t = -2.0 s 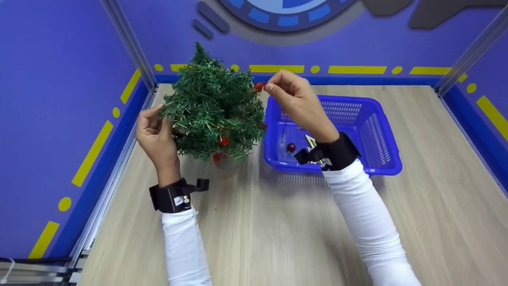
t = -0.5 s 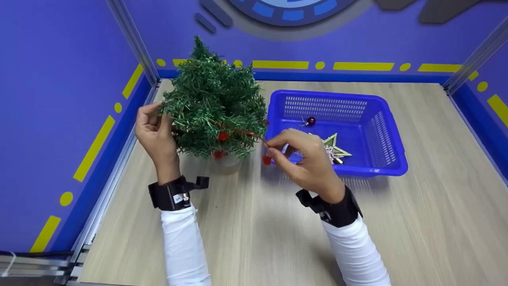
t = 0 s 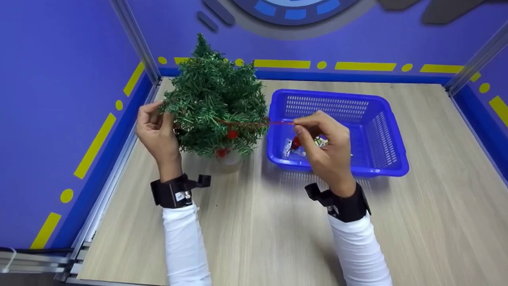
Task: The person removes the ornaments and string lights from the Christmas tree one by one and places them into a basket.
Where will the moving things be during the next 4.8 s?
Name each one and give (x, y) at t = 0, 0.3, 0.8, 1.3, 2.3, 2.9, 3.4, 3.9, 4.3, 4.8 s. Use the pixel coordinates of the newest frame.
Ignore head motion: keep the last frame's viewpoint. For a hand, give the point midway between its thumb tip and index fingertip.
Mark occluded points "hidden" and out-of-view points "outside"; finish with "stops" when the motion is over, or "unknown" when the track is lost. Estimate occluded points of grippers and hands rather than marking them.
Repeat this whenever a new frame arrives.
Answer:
red string garland with red ornaments: (250, 125) (251, 118) (250, 122) (251, 124) (249, 129) (247, 130) (241, 136) (245, 128) (245, 131) (245, 135)
right hand: (299, 128) (301, 126) (292, 132) (291, 139) (287, 147) (287, 151) (293, 146) (302, 143) (301, 143) (287, 149)

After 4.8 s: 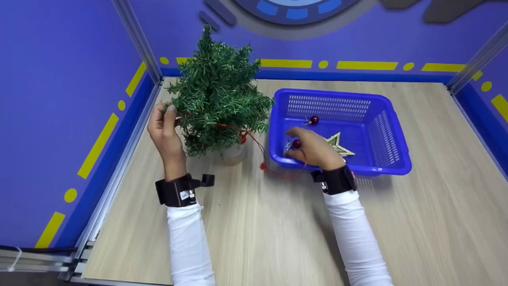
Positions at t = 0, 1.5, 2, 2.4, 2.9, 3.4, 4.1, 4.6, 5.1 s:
red string garland with red ornaments: (248, 133) (244, 132) (232, 130) (235, 127) (235, 133) (234, 140) (234, 133) (223, 145) (216, 146)
left hand: (177, 115) (176, 115) (176, 115) (178, 115) (177, 113) (174, 114) (173, 103) (174, 108) (174, 109)
right hand: (289, 147) (269, 144) (246, 136) (252, 135) (249, 145) (244, 153) (250, 148) (236, 162) (230, 167)

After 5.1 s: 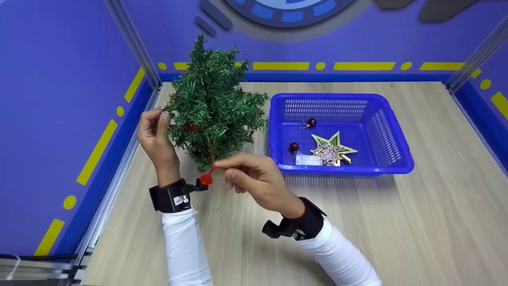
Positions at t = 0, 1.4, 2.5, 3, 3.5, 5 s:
red string garland with red ornaments: (212, 154) (210, 144) (240, 140) (243, 139) (248, 135) (239, 149)
left hand: (171, 116) (171, 115) (170, 112) (179, 134) (184, 134) (173, 119)
right hand: (226, 174) (227, 152) (266, 155) (271, 152) (280, 148) (269, 159)

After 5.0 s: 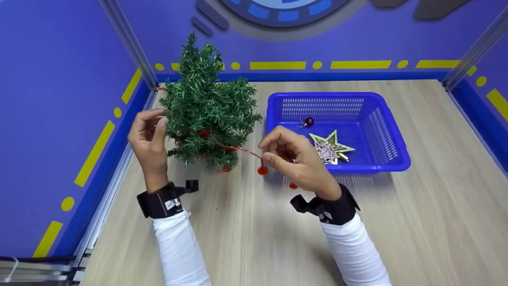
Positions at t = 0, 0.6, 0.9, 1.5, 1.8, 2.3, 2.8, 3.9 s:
red string garland with red ornaments: (235, 148) (234, 138) (233, 138) (227, 143) (221, 153) (209, 165) (222, 150) (220, 159)
left hand: (169, 119) (164, 106) (164, 108) (156, 117) (153, 108) (159, 110) (156, 108) (161, 118)
right hand: (265, 158) (261, 151) (260, 145) (261, 155) (248, 172) (232, 188) (256, 161) (258, 174)

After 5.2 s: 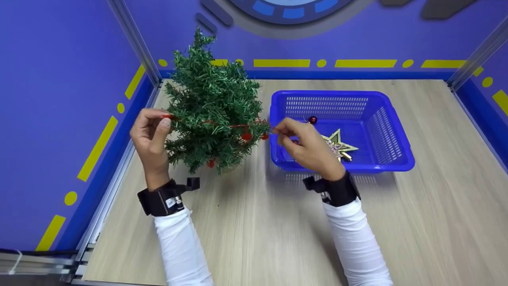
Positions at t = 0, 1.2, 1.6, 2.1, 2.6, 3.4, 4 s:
red string garland with red ornaments: (237, 126) (230, 142) (230, 139) (217, 152) (222, 140) (217, 150) (221, 140)
left hand: (173, 121) (171, 112) (179, 116) (170, 108) (166, 103) (169, 113) (167, 121)
right hand: (280, 140) (255, 158) (259, 157) (260, 180) (255, 160) (256, 173) (263, 153)

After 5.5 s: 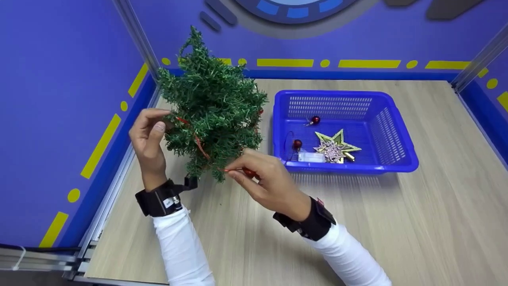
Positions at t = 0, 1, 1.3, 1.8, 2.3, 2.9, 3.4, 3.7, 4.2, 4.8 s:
red string garland with red ornaments: (206, 156) (190, 162) (201, 172) (230, 146) (237, 142) (237, 139) (242, 136) (239, 138) (246, 136) (243, 137)
left hand: (170, 120) (164, 115) (165, 116) (174, 125) (167, 115) (175, 126) (171, 122) (177, 124) (176, 132) (177, 131)
right hand: (231, 176) (216, 173) (231, 182) (263, 154) (269, 151) (270, 150) (276, 146) stops

